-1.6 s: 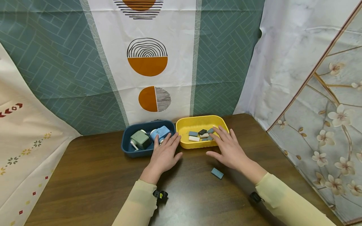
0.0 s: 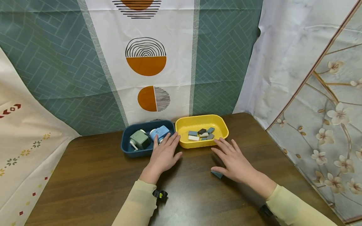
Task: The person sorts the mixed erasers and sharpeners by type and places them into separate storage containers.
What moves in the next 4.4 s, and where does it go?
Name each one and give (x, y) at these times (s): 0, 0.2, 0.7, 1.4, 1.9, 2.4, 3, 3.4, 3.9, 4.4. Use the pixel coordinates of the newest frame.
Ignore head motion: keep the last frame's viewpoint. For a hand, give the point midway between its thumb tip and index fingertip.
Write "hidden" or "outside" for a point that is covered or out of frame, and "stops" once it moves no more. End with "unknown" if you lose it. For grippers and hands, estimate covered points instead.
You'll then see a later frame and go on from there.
blue rectangular eraser: (217, 174) (217, 174) (217, 174) (217, 174) (216, 172) (217, 172) (216, 171) (216, 170) (216, 166) (215, 161)
right hand: (210, 160) (211, 161) (215, 169) (217, 173) (218, 176) (218, 176) (218, 174) (218, 172) (218, 168) (216, 164)

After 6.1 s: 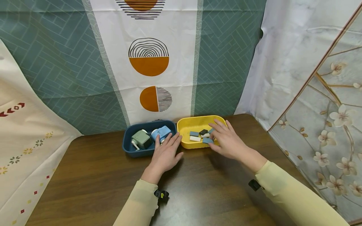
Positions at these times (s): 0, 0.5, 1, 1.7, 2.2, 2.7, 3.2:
blue rectangular eraser: (208, 141) (205, 137) (201, 134) (199, 133) (197, 134) (196, 134) (193, 141)
right hand: (210, 143) (207, 140) (203, 137) (200, 136) stops

